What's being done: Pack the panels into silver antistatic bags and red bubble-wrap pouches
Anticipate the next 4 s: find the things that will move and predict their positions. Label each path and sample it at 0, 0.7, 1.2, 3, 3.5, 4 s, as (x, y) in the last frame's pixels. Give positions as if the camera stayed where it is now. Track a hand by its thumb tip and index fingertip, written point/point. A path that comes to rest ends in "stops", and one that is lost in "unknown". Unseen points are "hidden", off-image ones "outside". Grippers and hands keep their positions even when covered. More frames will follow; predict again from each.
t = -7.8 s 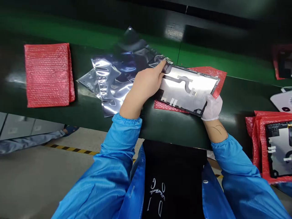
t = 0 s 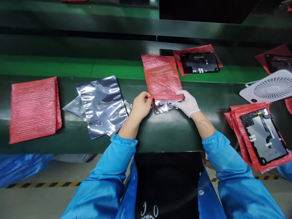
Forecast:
silver antistatic bag: (164, 105) (169, 119) (172, 165) hidden (168, 161) hidden
red bubble-wrap pouch: (162, 77) (153, 94) (154, 131) (168, 150) (168, 132) (159, 130)
left hand: (152, 99)/(150, 99) (151, 118)/(150, 121) (156, 168)/(152, 172) (149, 203)/(149, 187) (157, 156)/(155, 151) (147, 164)/(160, 147)
right hand: (170, 103)/(175, 94) (176, 118)/(180, 108) (187, 145)/(186, 144) unknown

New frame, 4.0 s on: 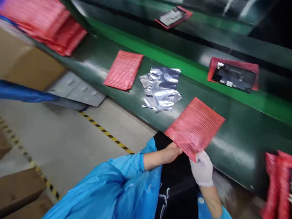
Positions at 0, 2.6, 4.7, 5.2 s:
display panel with ribbon cable: (234, 77) (242, 102) outside outside
red bubble-wrap pouch: (233, 67) (223, 108) outside outside
left hand: (182, 145)/(190, 141) (225, 100)/(222, 98) outside outside/(286, 184)
right hand: (190, 152)/(193, 164) (242, 140)/(227, 131) unknown

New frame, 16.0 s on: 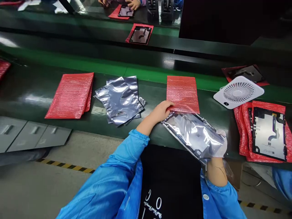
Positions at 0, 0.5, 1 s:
red bubble-wrap pouch: (182, 94) (184, 101) (184, 104)
left hand: (168, 111)/(174, 107) (172, 119)/(170, 122) (177, 126)/(173, 127)

